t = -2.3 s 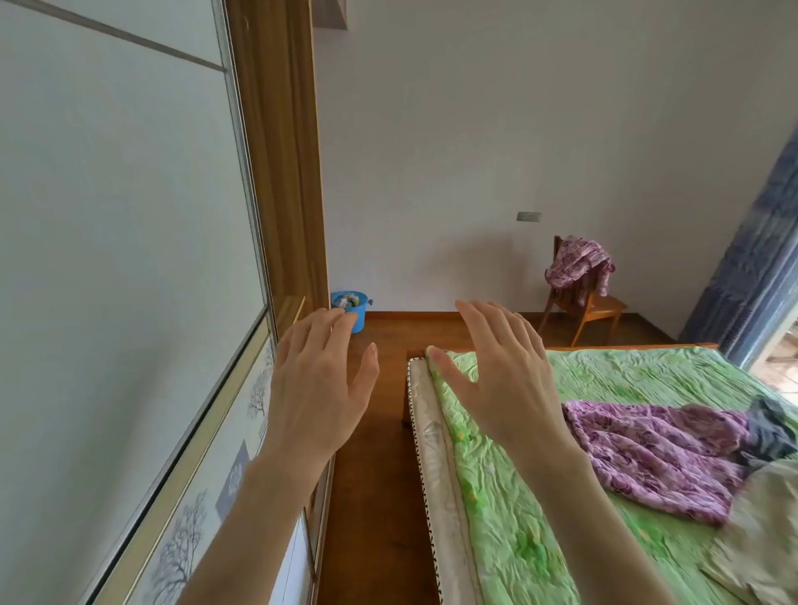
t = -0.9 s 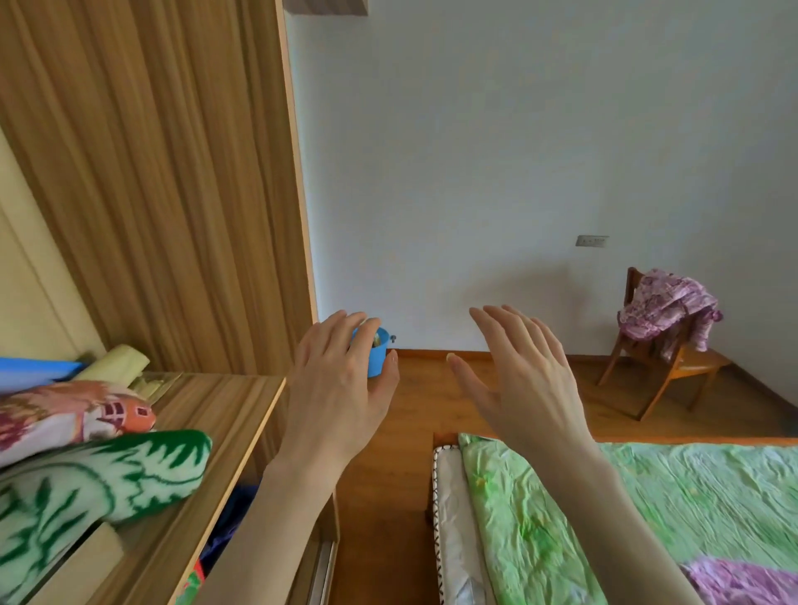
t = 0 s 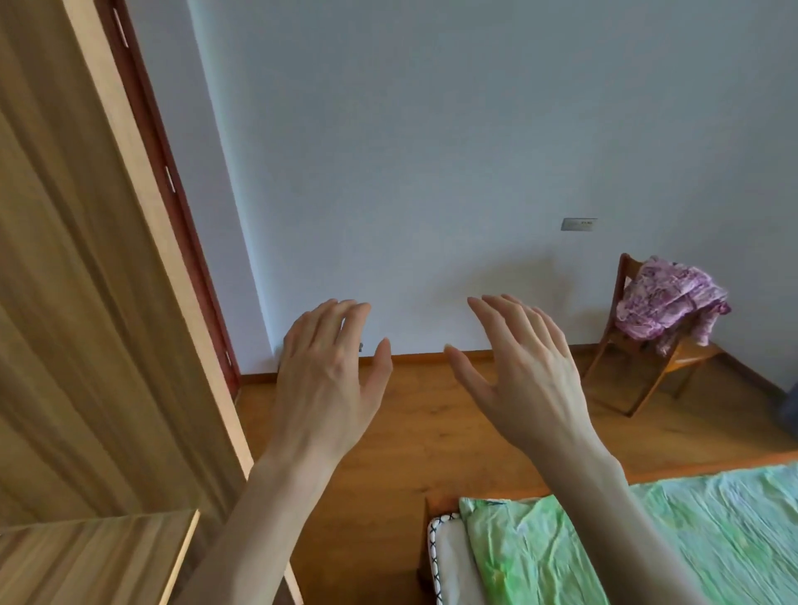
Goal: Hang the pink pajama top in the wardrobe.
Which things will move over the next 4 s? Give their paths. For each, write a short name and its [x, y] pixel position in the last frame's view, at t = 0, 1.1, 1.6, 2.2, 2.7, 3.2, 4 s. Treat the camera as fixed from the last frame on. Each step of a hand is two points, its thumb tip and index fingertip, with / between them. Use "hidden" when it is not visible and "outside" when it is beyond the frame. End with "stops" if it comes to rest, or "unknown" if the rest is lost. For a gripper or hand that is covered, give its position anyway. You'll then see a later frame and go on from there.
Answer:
left hand: [382, 342]/[363, 312] [430, 212]/[424, 204] [461, 196]/[460, 191] [538, 202]/[541, 198] [602, 209]/[603, 205] [617, 231]/[618, 229] [623, 288]/[624, 288]
right hand: [453, 346]/[478, 303] [467, 214]/[484, 203] [484, 198]/[502, 192] [562, 207]/[584, 203] [615, 218]/[637, 213] [634, 241]/[656, 237] [631, 291]/[647, 298]

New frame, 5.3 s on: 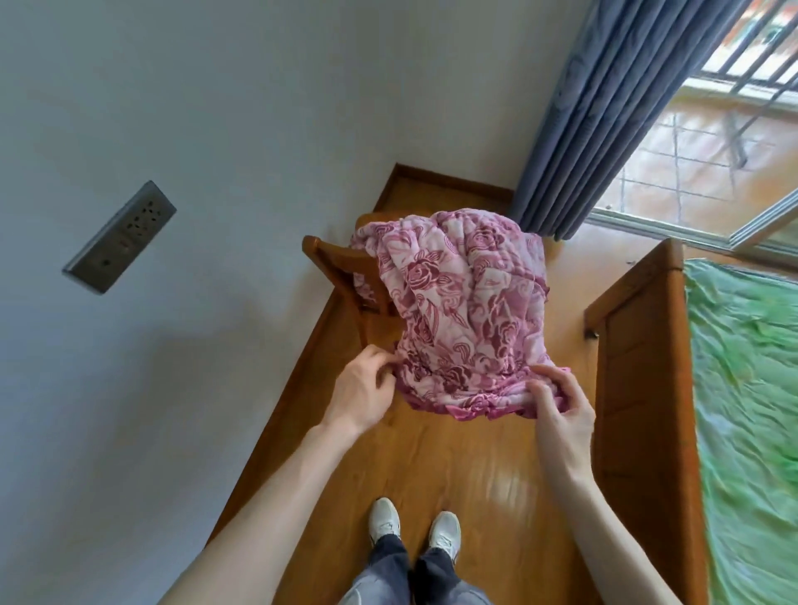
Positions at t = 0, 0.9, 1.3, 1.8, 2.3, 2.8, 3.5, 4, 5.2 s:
pink floral pajama top: [464, 312] [497, 213] [600, 127] [735, 202] [773, 313] [772, 271] [676, 288] [664, 264] outside
left hand: [395, 369]/[401, 359] [425, 209]/[430, 204] [513, 25]/[535, 38] outside outside outside outside outside outside
right hand: [535, 381]/[530, 368] [672, 181]/[675, 173] outside outside outside outside [759, 212]/outside outside unknown

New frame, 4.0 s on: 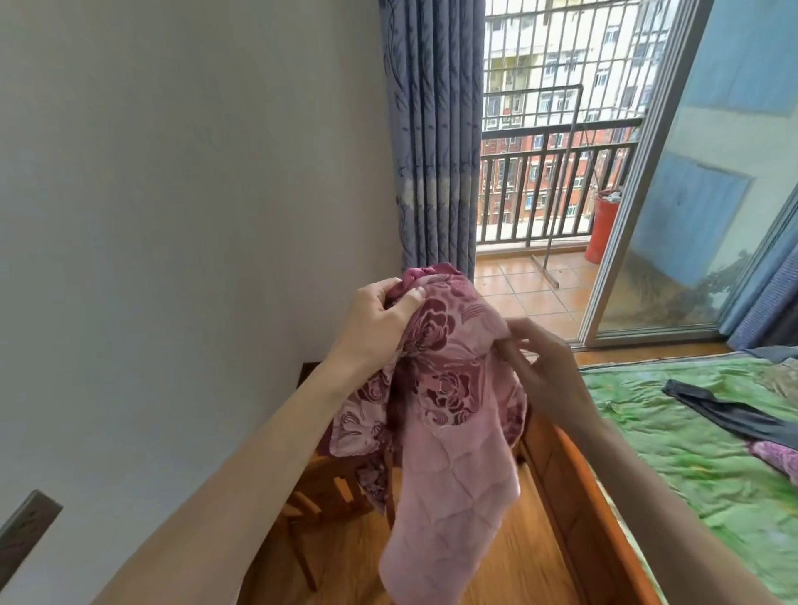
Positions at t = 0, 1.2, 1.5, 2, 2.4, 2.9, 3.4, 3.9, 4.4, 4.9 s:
pink floral pajama top: [443, 430] [726, 448] [783, 473] outside outside hidden hidden hidden hidden hidden
left hand: [419, 285]/[432, 292] [634, 323]/[618, 317] [679, 361]/[653, 323] outside outside unknown
right hand: [499, 339]/[491, 333] outside outside outside unknown

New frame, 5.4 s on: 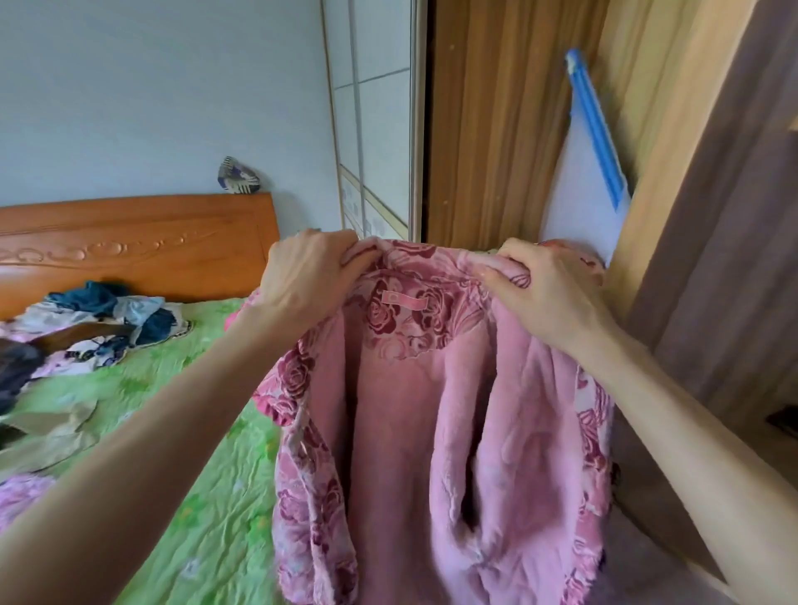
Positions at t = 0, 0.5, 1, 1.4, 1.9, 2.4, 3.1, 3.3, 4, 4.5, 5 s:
pink floral pajama top: [436, 418] [423, 332] [408, 244] [446, 196] [502, 148] [527, 143] [513, 138] [513, 135] [507, 139] [503, 147] [494, 162]
orange wire hanger: outside outside outside outside outside outside outside outside outside outside [568, 42]
left hand: [377, 245]/[336, 270] [370, 200]/[335, 226] [391, 149]/[366, 169] [432, 104]/[409, 124] [486, 48]/[464, 71] [525, 28]/[501, 51] [539, 27]/[529, 40] [537, 26]/[531, 38] [530, 27]/[525, 39] [525, 27]/[523, 39] [525, 37]/[519, 49]
right hand: [481, 266]/[511, 285] [452, 200]/[469, 214] [453, 146]/[467, 162] [494, 94]/[516, 109] [548, 38]/[574, 53] [579, 47]/[604, 62] outside outside outside outside outside/[548, 0]

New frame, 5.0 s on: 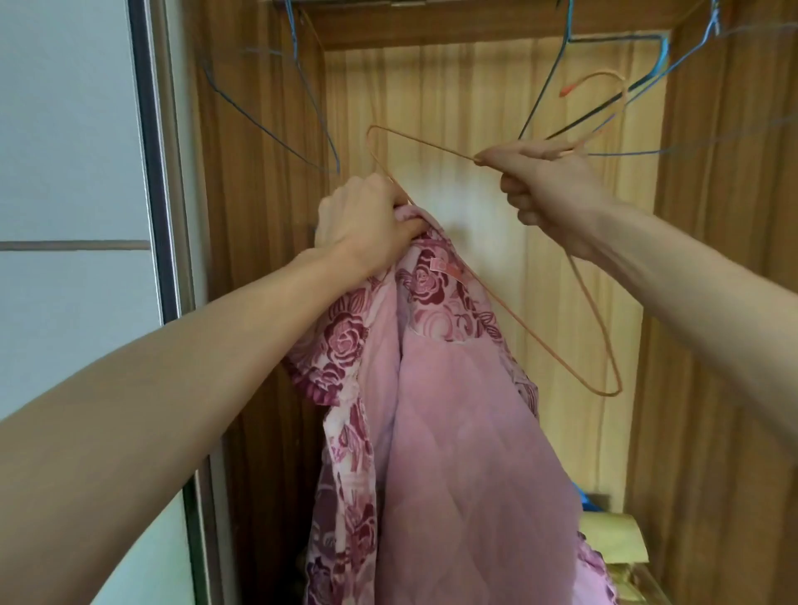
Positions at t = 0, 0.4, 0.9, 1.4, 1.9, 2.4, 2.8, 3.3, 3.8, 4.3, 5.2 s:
pink floral pajama top: [430, 418] [424, 428] [417, 430] [425, 436] [426, 462] [435, 467] [435, 465] [506, 478] [497, 474] [482, 461] [528, 371]
orange wire hanger: [524, 231] [618, 327] [598, 340] [509, 375] [523, 381] [508, 339] [497, 349] [479, 345] [472, 354] [462, 335] [532, 203]
left hand: [423, 210]/[404, 226] [415, 224]/[393, 234] [426, 230]/[402, 236] [457, 254]/[423, 265] [452, 276]/[438, 309] [421, 241]/[396, 271] [443, 264]/[394, 300] [449, 301]/[405, 289] [436, 320]/[395, 310] [432, 300]/[390, 294] [489, 153]/[429, 165]
right hand: [486, 158]/[479, 168] [606, 267]/[569, 262] [565, 292]/[535, 289] [453, 306]/[473, 274] [501, 270]/[514, 283] [511, 382]/[492, 347] [537, 357]/[536, 355] [619, 323]/[647, 303] [640, 325]/[609, 306] [630, 291]/[607, 288] [614, 190]/[655, 178]

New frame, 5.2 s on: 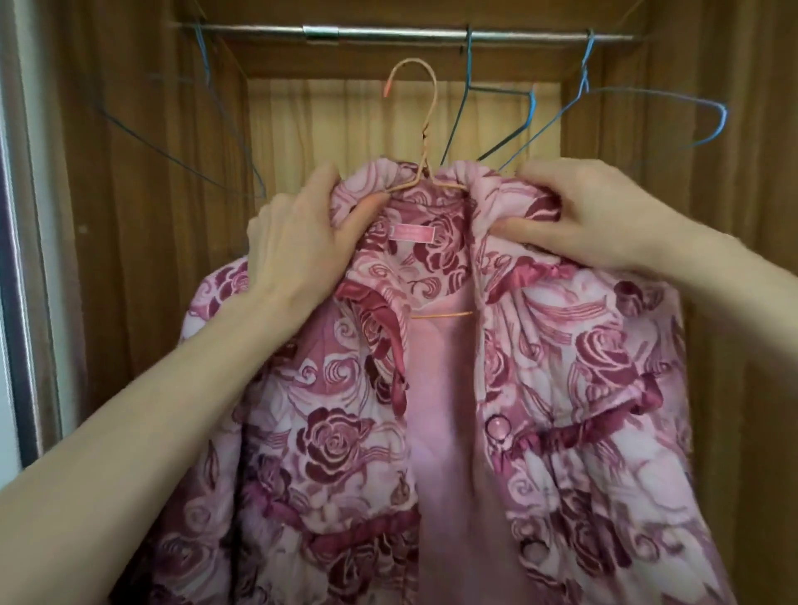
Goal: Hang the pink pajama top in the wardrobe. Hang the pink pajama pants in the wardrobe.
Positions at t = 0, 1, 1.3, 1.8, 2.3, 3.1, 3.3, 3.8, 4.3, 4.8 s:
pink floral pajama top: [443, 393] [455, 341] [450, 299] [406, 248] [409, 242] [402, 287] [405, 306] stops
orange wire hanger: [426, 237] [436, 156] [412, 98] [360, 48] [363, 84] [369, 77] [369, 77] hidden hidden hidden
left hand: [383, 191]/[331, 199] [417, 144]/[384, 165] [396, 96]/[375, 102] [355, 53]/[339, 65] [358, 92]/[345, 102] [393, 179]/[373, 136] [398, 217]/[379, 177] [416, 401]/[402, 344] outside/[531, 538] outside
right hand: [493, 226]/[529, 216] [469, 162]/[508, 147] [437, 90]/[474, 71] [373, 28]/[401, 21] [375, 83]/[397, 68] [402, 161]/[416, 104] [431, 202]/[454, 141] [489, 416]/[528, 347] outside unknown

